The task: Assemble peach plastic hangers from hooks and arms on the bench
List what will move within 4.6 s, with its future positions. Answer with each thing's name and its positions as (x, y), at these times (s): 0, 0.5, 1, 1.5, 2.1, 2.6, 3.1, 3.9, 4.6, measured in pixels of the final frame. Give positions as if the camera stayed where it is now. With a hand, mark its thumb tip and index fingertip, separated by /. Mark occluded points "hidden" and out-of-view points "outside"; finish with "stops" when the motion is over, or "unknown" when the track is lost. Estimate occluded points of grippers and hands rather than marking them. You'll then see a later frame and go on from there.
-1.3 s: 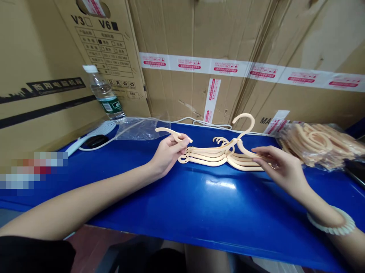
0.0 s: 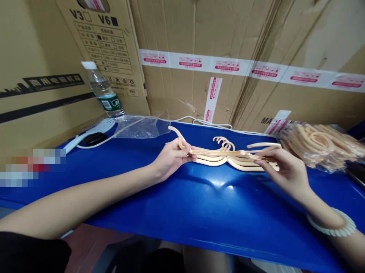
peach hanger body with hook: (242, 153) (239, 153) (248, 140) (229, 155) (230, 159) (226, 149) (225, 144) stops
peach hanger arm end piece: (181, 140) (181, 142) (178, 143) (177, 169) (178, 158) (182, 145) (184, 137) (182, 142) (182, 143)
bunch of assembled peach hangers: (226, 158) (226, 158) (226, 158) (226, 158) (226, 158) (226, 145) (225, 140) stops
left hand: (195, 149)/(187, 149) (195, 151)/(186, 149) (197, 146)/(189, 147) (214, 230)/(225, 204) (212, 219)/(219, 189) (207, 197)/(215, 171) (206, 171)/(209, 154) (198, 160)/(207, 154) (197, 162)/(204, 166)
right hand: (257, 160)/(257, 157) (254, 162)/(254, 159) (258, 158)/(260, 155) (250, 171)/(255, 171) (252, 173)/(253, 176) (248, 161)/(248, 162) (249, 159)/(244, 157) (250, 162)/(244, 155) (246, 168)/(239, 162)

